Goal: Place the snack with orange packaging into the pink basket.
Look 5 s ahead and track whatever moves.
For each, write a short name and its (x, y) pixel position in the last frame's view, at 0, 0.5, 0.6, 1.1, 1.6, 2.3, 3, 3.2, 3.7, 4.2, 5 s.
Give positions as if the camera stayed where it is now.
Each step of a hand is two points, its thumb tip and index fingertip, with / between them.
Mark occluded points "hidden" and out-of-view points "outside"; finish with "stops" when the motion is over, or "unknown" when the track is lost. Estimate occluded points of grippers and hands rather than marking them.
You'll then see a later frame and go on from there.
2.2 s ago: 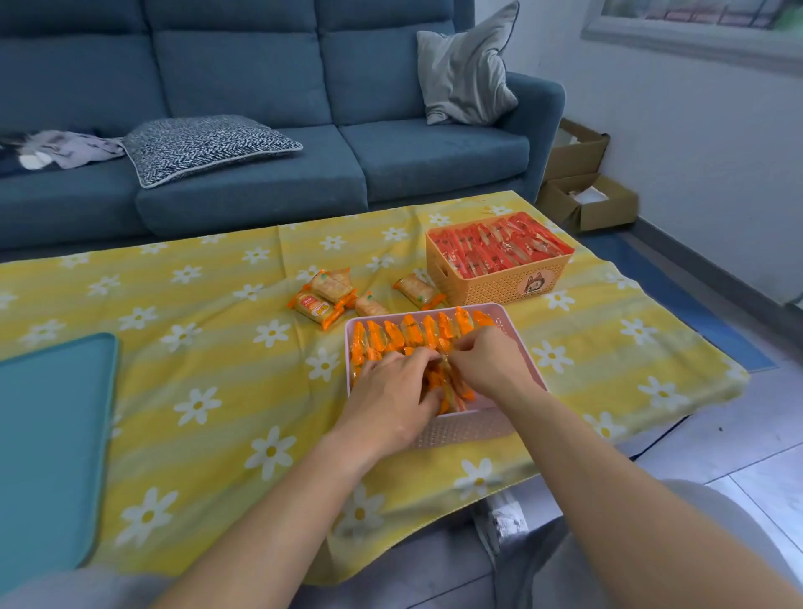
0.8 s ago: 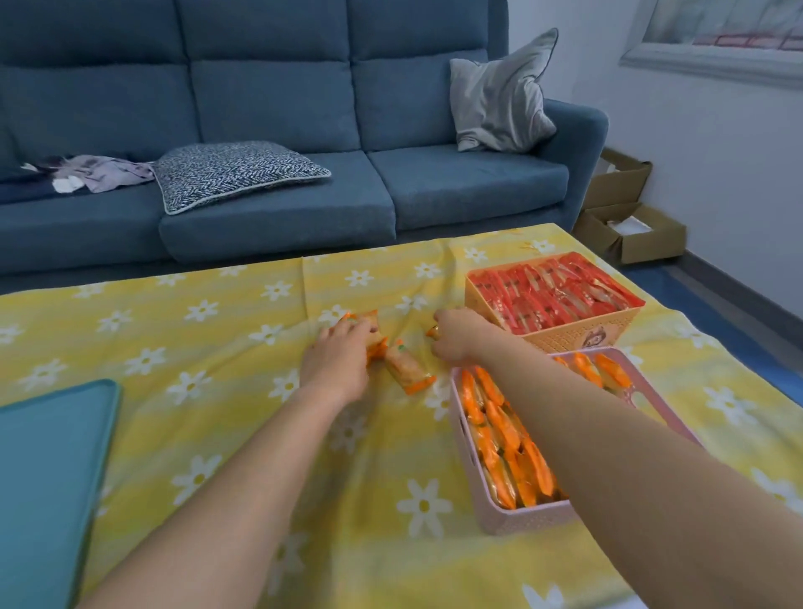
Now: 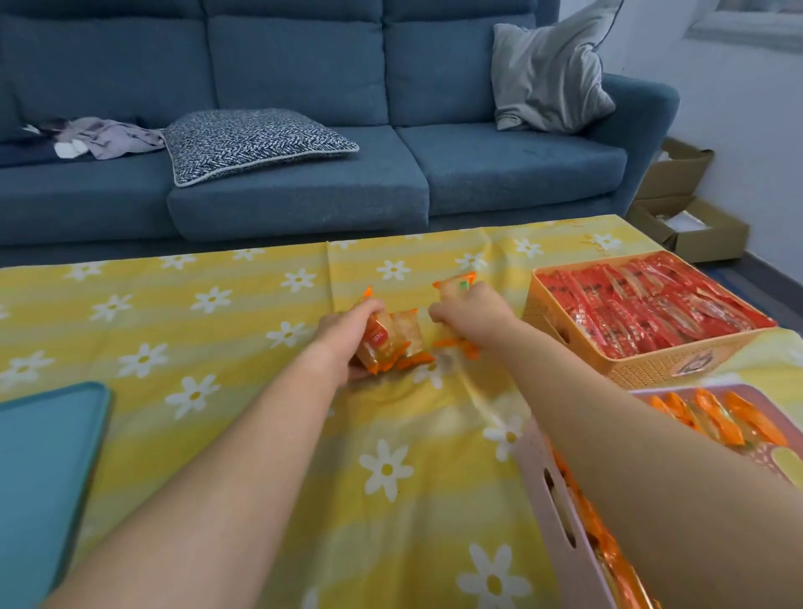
bunch of orange snack packets: (389, 340) (430, 313) (483, 315) (653, 461) (693, 477) hidden hidden hidden hidden hidden hidden
orange snack packet: (457, 301) (469, 314) (532, 322) (765, 510) outside outside hidden hidden hidden hidden hidden
orange snack packet: hidden hidden hidden hidden (778, 541) outside outside outside outside outside outside
orange snack packet: hidden hidden hidden hidden hidden hidden (752, 550) (752, 550) (752, 550) (750, 550) outside
left hand: (390, 302)/(380, 321) (430, 264)/(433, 286) (506, 258)/(467, 279) (689, 413)/(538, 377) (685, 437)/(618, 374) outside outside outside/(793, 353) outside/(789, 385) (769, 536)/(684, 433) outside/(731, 391)
right hand: (430, 315)/(447, 320) (428, 258)/(432, 290) (500, 246)/(497, 276) (706, 424)/(720, 386) outside/(783, 369) outside (790, 550)/outside outside outside (790, 474)/(787, 457) outside

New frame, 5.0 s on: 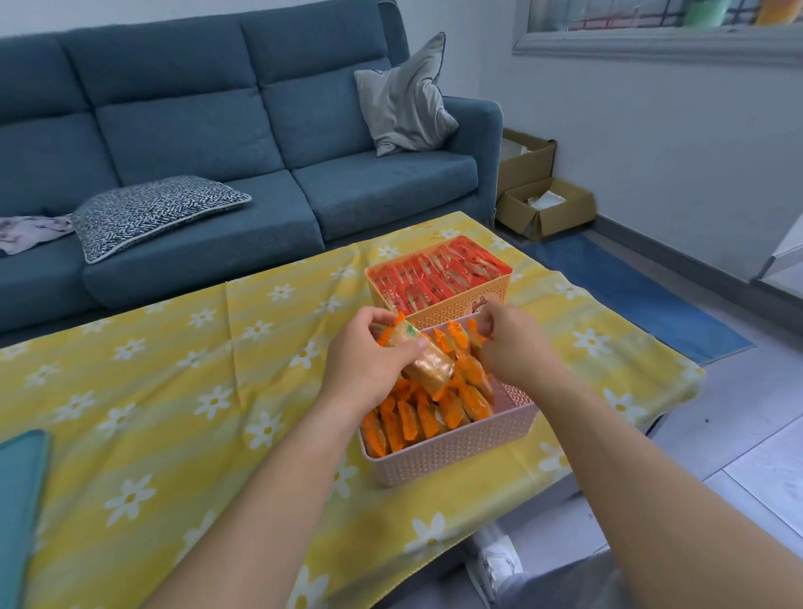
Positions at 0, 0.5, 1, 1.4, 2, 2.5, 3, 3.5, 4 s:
orange snack packet: (423, 358) (490, 315) (498, 327) (487, 353) hidden hidden hidden hidden hidden
orange snack packet: hidden hidden (418, 346) (417, 339) (488, 357) (480, 399) hidden hidden hidden
orange snack packet: hidden hidden hidden hidden hidden (399, 327) (507, 334) (511, 375) (508, 386)
left hand: (428, 336)/(400, 315) (445, 299)/(448, 304) (442, 362)/(415, 318) (413, 326)/(408, 310) (405, 344)/(395, 313) (414, 348)/(391, 299) (502, 349)/(485, 314) (518, 375)/(524, 376) (479, 387)/(496, 352)
right hand: (499, 344)/(483, 337) (473, 340)/(483, 305) (488, 329)/(502, 319) (505, 365)/(502, 354) (487, 329)/(494, 319) (478, 388)/(504, 392) (518, 324)/(511, 315) (504, 341)/(517, 343) (493, 366)/(521, 356)

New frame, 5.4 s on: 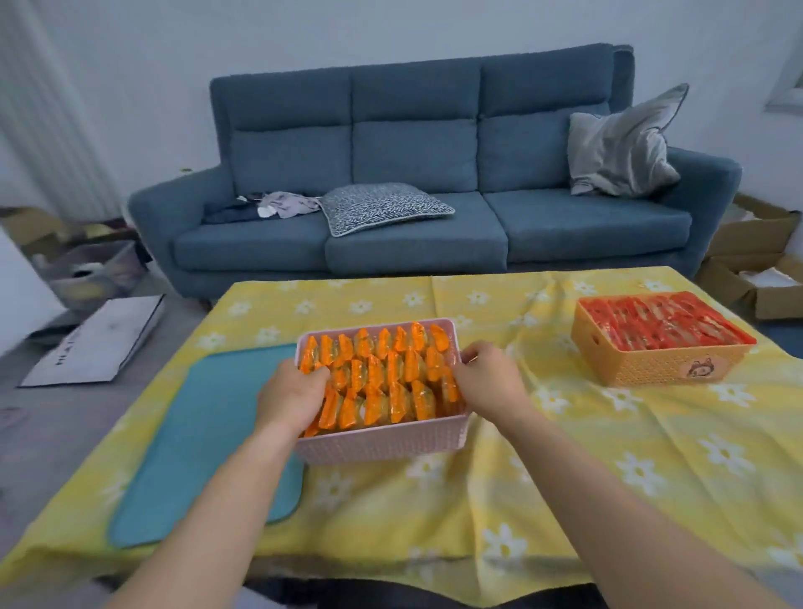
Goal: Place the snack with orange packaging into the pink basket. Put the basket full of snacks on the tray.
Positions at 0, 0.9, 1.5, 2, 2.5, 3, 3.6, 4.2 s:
pink plastic basket: (380, 392) (240, 376) (238, 369) stops
orange basket of red snacks: (660, 338) (660, 338) (660, 338) (660, 338) (647, 336) (545, 337) (295, 413) (190, 455)
left hand: (323, 367)/(319, 384) (170, 380)/(156, 369) (378, 371)/(378, 353) (575, 344)/(557, 331) (600, 337)/(605, 338) (478, 332)/(488, 335) (210, 397)/(206, 407) (97, 447)/(102, 462)
right hand: (455, 359)/(455, 370) (288, 354)/(286, 361) (466, 346)/(455, 338) (692, 320)/(707, 315) (715, 325)/(714, 331) (619, 316)/(626, 328) (371, 370)/(378, 386) (262, 417)/(262, 438)

